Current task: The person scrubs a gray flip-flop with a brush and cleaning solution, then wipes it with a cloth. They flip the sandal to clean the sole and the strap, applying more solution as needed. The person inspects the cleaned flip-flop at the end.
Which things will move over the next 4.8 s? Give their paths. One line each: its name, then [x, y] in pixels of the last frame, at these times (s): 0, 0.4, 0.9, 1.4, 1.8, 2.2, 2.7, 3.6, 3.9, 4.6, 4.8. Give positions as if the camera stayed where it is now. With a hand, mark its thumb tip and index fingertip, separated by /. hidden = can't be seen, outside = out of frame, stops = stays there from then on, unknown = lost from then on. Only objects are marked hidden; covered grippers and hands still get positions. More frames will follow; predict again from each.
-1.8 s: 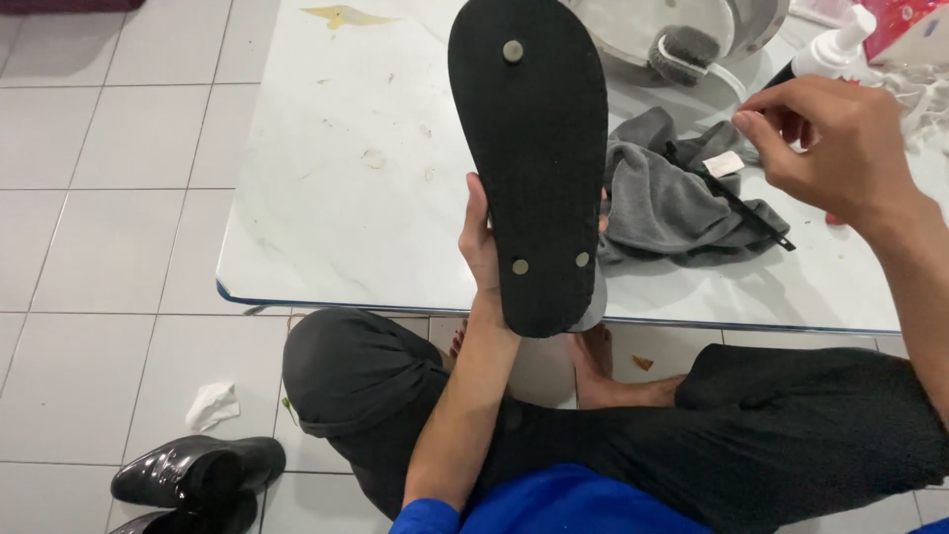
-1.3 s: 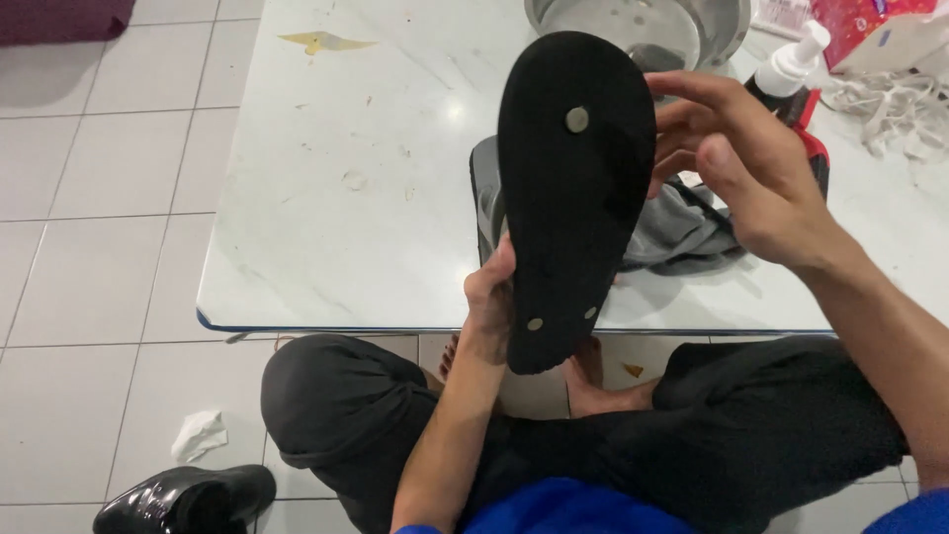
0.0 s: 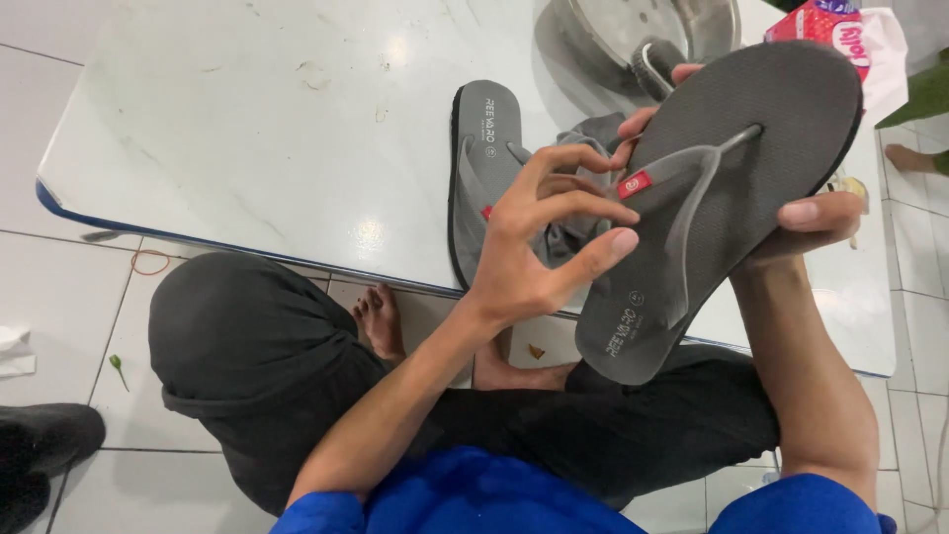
gray flip-flop with black sole: [712, 208] [682, 228] [626, 250] [581, 255] [563, 218] [620, 253] [609, 260] [635, 223] [628, 225] [442, 165] [444, 196]
left hand: [627, 245]/[630, 230] [617, 216]/[594, 126] [575, 199]/[571, 165] [482, 147]/[501, 84] [510, 204]/[512, 138] [601, 201]/[641, 108] [581, 207]/[636, 133] [609, 280]/[642, 152] [617, 294]/[641, 152] [448, 322]/outside [218, 269]/[376, 12]
right hand: [803, 215]/[691, 71] [767, 223]/[684, 131] [697, 218]/[636, 176] [646, 132]/[611, 185] [660, 184]/[652, 171] [579, 300]/[647, 163] [611, 277]/[632, 186] [661, 259]/[683, 200] [664, 258]/[694, 174] [635, 287]/[673, 184] [597, 321]/[641, 174]

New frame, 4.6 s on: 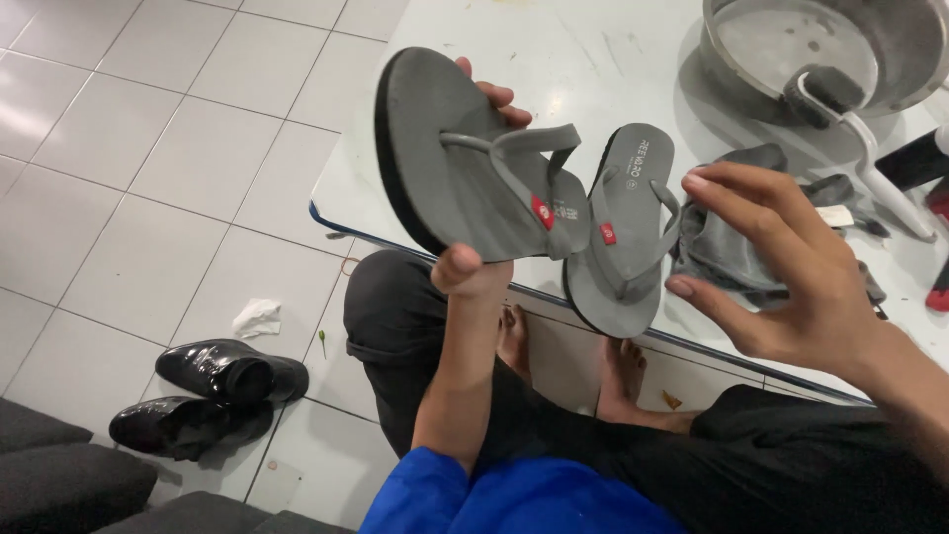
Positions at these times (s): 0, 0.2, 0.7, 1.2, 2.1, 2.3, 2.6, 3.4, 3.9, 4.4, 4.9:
gray flip-flop with black sole: [477, 166] [490, 191] [541, 212] [580, 232] [721, 230] [714, 231] [685, 237] [623, 267] [606, 254] [605, 226] [625, 247]
left hand: [467, 254]/[455, 67] [364, 221]/[450, 91] [408, 178]/[493, 86] [520, 182]/[509, 146] [614, 226]/[646, 226] [617, 227]/[642, 242] [617, 230]/[626, 247] [596, 243]/[599, 226] [576, 206]/[557, 162] [598, 205]/[590, 157] [618, 224]/[614, 180]
right hand: [678, 286]/[688, 186] [644, 317]/[661, 181] [662, 334]/[652, 253] [712, 329]/[690, 280] [820, 143]/[724, 151] [815, 154]/[709, 167] [761, 169]/[680, 188] [659, 406]/[664, 193] [682, 406]/[606, 285] [746, 317]/[671, 236] [688, 259]/[658, 263]

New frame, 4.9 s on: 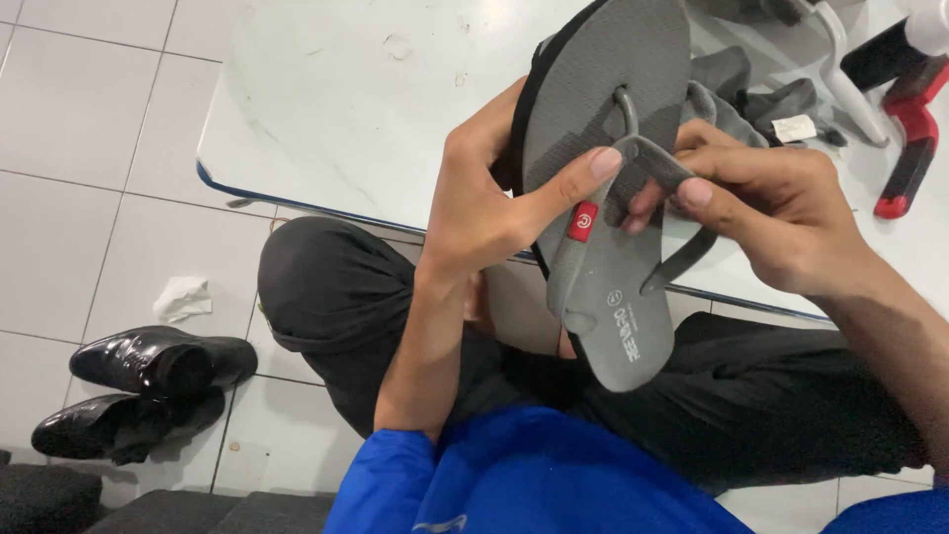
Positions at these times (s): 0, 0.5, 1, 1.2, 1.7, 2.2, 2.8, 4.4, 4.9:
gray flip-flop with black sole: [611, 193] [611, 209] [610, 204] [630, 169] [631, 136] [625, 141] [603, 147] [628, 165] [625, 173]
black toothbrush: [824, 181] [824, 181] [824, 181] [824, 181] [824, 181] [824, 181] [824, 181] [824, 181] [842, 126]
black bottle with white pump: [897, 47] [897, 47] [897, 47] [897, 47] hidden hidden [666, 151] hidden [904, 6]
left hand: [605, 169]/[597, 105] [604, 187]/[599, 129] [599, 205]/[594, 145] [618, 166]/[553, 42] [613, 128]/[611, 134] [601, 129]/[610, 130] [597, 140]/[605, 134] [615, 159]/[619, 137] [612, 148]/[637, 129]
right hand: [687, 201]/[650, 206] [705, 187]/[674, 238] [695, 209]/[658, 241] [701, 164]/[666, 186] unknown

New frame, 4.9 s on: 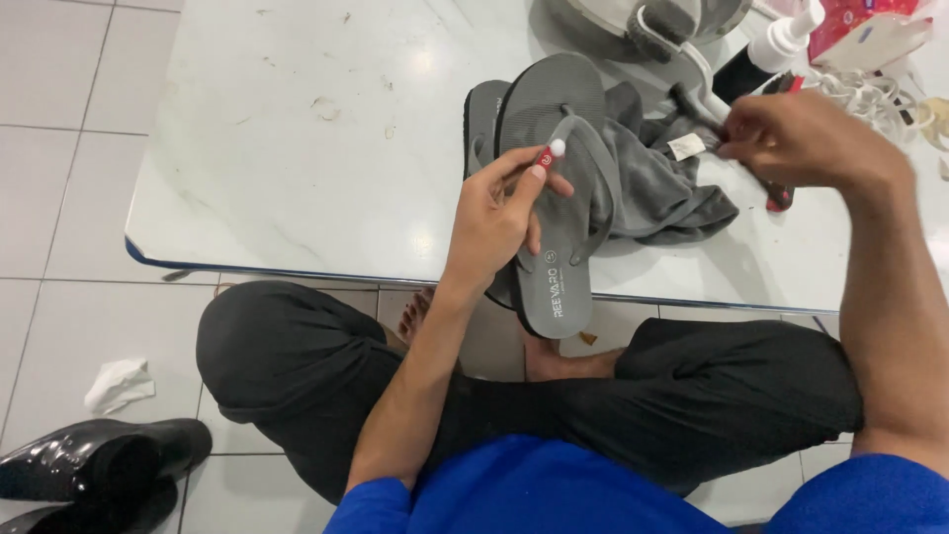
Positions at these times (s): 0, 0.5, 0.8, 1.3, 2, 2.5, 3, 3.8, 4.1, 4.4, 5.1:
gray flip-flop with black sole: [556, 193] [565, 200] [563, 206] stops
black toothbrush: [724, 136] [636, 138] [607, 150] [613, 152] [616, 147] [625, 124] [630, 128] [630, 123] [608, 143] [601, 155] [616, 120]
left hand: [542, 172]/[560, 153] [537, 183]/[563, 160] [538, 187]/[567, 163] [535, 193]/[565, 163] [539, 195]/[569, 165] [542, 197]/[570, 162] [548, 199]/[575, 161] [544, 199]/[572, 162] [544, 198]/[571, 162] [539, 201]/[567, 165] [548, 202]/[571, 166]
right hand: [730, 157]/[738, 147] [655, 147]/[642, 133] [632, 145]/[623, 146] [639, 152]/[627, 146] [639, 146]/[630, 134] [654, 122]/[641, 109] [660, 126]/[650, 113] [661, 123]/[647, 110] [647, 139]/[637, 126] [639, 152]/[624, 142] [657, 116]/[645, 103]

